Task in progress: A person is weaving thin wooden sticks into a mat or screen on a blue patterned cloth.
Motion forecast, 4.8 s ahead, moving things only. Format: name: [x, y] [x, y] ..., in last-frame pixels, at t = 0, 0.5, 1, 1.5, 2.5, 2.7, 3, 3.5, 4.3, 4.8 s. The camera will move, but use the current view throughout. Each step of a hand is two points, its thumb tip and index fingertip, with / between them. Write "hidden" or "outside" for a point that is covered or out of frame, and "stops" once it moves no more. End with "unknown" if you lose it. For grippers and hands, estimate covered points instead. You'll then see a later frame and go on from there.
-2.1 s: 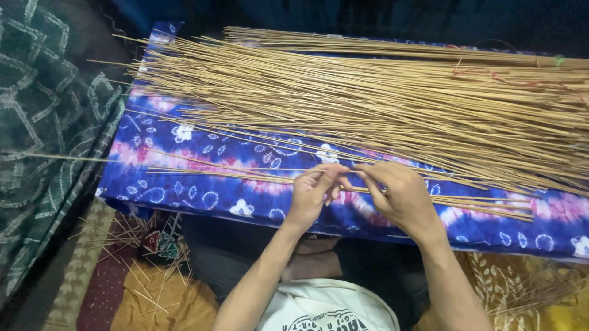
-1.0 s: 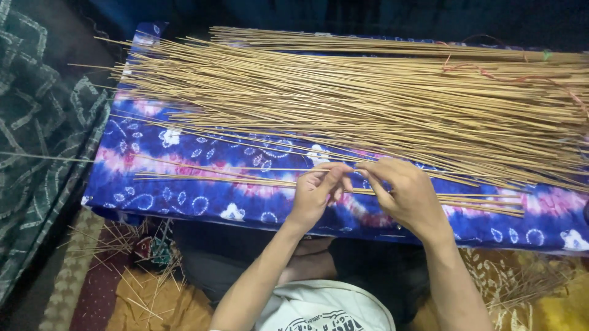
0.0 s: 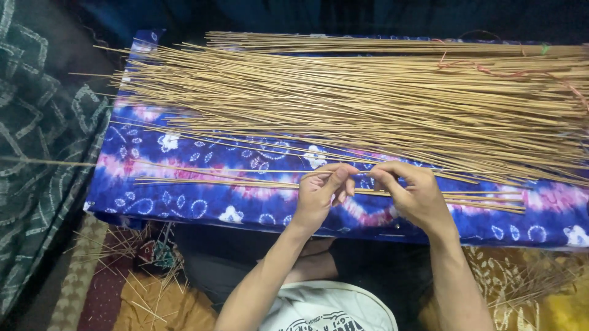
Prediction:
thin wooden stick: [184, 168] [192, 147] [220, 165] [228, 161] [288, 174] [305, 178] [330, 179] [344, 180] [356, 185] [360, 185]
left hand: [345, 167]/[356, 168] [345, 175]/[357, 168] [337, 170]/[345, 165] [315, 162]/[327, 157] [325, 176]/[327, 173] [319, 178]/[324, 176] [316, 178]/[320, 176] [315, 178]/[320, 177] [317, 183]/[322, 183] [314, 186]/[318, 186]
right hand: [374, 172]/[369, 176] [377, 166]/[369, 171] [360, 175]/[354, 168] [387, 173]/[374, 164] [352, 184]/[347, 179] [356, 182]/[350, 181] [356, 183]/[350, 182] [352, 184]/[347, 183] [339, 189]/[332, 188] [333, 190]/[330, 191]

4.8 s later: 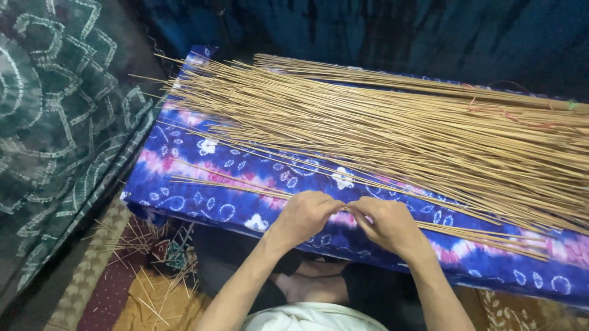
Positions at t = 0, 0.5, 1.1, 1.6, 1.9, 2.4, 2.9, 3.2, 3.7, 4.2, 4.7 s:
thin wooden stick: [382, 211] [387, 211] [387, 211] [374, 199] [362, 198] [340, 194] [304, 196] [272, 186] [251, 181] [219, 187] [226, 179]
left hand: [338, 206]/[342, 206] [332, 203]/[336, 202] [331, 195]/[332, 197] [317, 188]/[320, 189] [320, 188]/[324, 190] [314, 185]/[319, 188] [337, 196]/[341, 197] [335, 191]/[341, 194] [342, 191]/[347, 193] [354, 201]/[359, 203] [353, 189]/[365, 201]
right hand: [355, 213]/[352, 213] [360, 208]/[354, 209] [348, 206]/[340, 202] [357, 200]/[349, 196] [363, 203]/[352, 198] [374, 206]/[363, 199] [370, 208]/[360, 203] [376, 207]/[366, 203] [385, 207]/[375, 204] [383, 213]/[372, 209] [402, 204]/[393, 202]

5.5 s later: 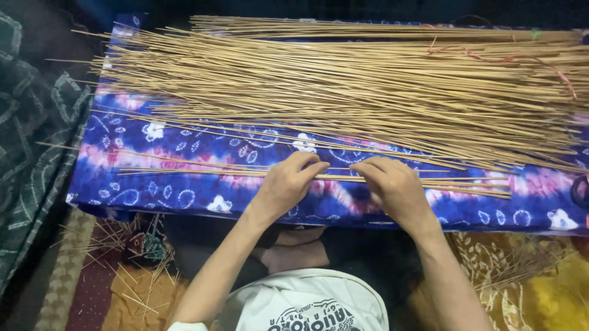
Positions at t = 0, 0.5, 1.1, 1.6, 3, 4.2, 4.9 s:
thin wooden stick: [248, 165] [288, 173] hidden hidden hidden hidden hidden
small bunch of wooden sticks: [318, 177] [314, 176] [321, 178] [307, 176] [272, 176] [277, 182] [283, 176]
left hand: [317, 168]/[325, 165] [327, 178]/[332, 176] [330, 182]/[330, 174] [347, 177]/[342, 172] [360, 182]/[360, 179] [337, 183]/[364, 174] [332, 179]/[349, 174]
right hand: [365, 172]/[355, 169] [384, 185]/[382, 177] [390, 184]/[392, 177] [376, 175]/[382, 170] [371, 184]/[384, 183] [386, 183]/[370, 171] [390, 183]/[392, 184]

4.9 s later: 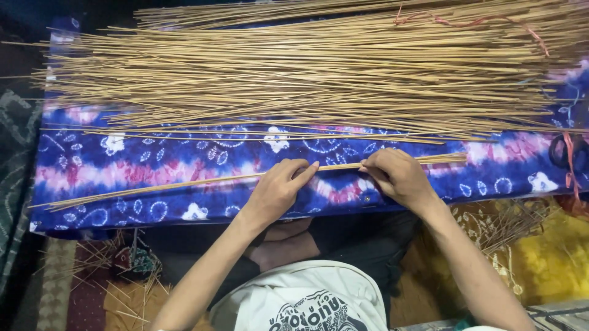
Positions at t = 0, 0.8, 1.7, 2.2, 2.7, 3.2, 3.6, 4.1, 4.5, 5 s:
thin wooden stick: hidden hidden [231, 119] [210, 157] [196, 166] [190, 173] [181, 174] [181, 183] [186, 179] [222, 172]
left hand: [303, 171]/[320, 164] [307, 174]/[325, 164] [320, 125]/[323, 120] [309, 145]/[320, 138] [284, 151]/[295, 144] [290, 157]/[300, 154] [287, 159]/[291, 157] [291, 165]/[293, 163] [278, 163]/[283, 158] [285, 162]/[288, 160]
right hand: [365, 167]/[366, 168] [359, 174]/[358, 166] [372, 130]/[370, 126] [352, 141]/[344, 136] [383, 133]/[379, 130] [341, 155]/[333, 151] [346, 156]/[340, 152] [322, 162]/[312, 160] [326, 157]/[318, 155] [313, 162]/[306, 158]

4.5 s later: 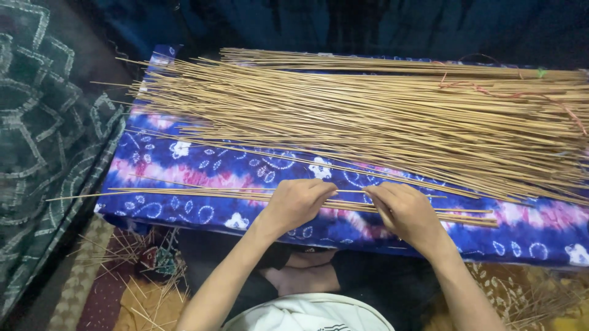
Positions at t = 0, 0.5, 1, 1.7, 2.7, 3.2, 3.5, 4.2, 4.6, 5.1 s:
thin wooden stick: [248, 189] [279, 190] [298, 187] [329, 188] [361, 183] [384, 195] [391, 188] [410, 193] [419, 193] [433, 197]
left hand: [331, 191]/[335, 187] [337, 192]/[339, 191] [329, 187]/[332, 185] [334, 188]/[336, 186] [320, 182]/[325, 178] [330, 186]/[333, 185] [319, 183]/[325, 180] [325, 188]/[330, 187] [311, 183]/[315, 181] [322, 187]/[327, 185]
right hand: [373, 194]/[366, 192] [361, 196]/[355, 192] [362, 192]/[355, 188] [358, 193]/[351, 190] [367, 187]/[363, 185] [359, 192]/[354, 189] [362, 187]/[357, 185] [346, 192]/[341, 190] [359, 188]/[353, 185] [352, 190]/[346, 189]

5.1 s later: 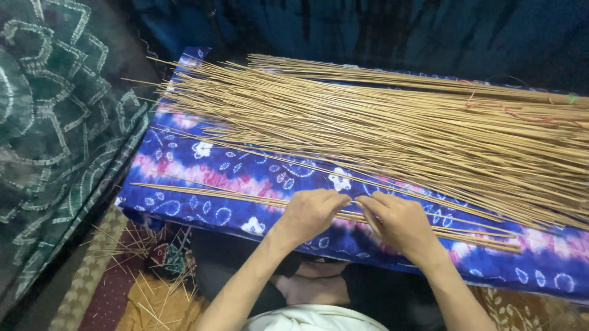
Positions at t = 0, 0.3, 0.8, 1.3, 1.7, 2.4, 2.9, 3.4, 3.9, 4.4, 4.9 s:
thin wooden stick: [456, 217] [459, 211] [468, 206] [465, 204] [455, 206] [425, 199] [383, 194] [346, 184] [309, 184] [272, 185] [236, 176]
left hand: [341, 198]/[346, 197] [331, 193]/[339, 191] [338, 192]/[330, 166] [323, 180]/[334, 179] [337, 184]/[347, 185] [323, 178]/[334, 178] [345, 187]/[354, 187] [320, 178]/[330, 178] [339, 185]/[348, 185] [348, 189]/[358, 190] [334, 183]/[344, 183]
right hand: [370, 203]/[365, 202] [372, 198]/[365, 197] [363, 189]/[354, 187] [363, 190]/[352, 184] [368, 191]/[360, 188] [371, 192]/[364, 190] [367, 194]/[360, 192] [379, 192]/[372, 188] [378, 196]/[370, 193] [373, 197]/[368, 193] [386, 196]/[379, 191]

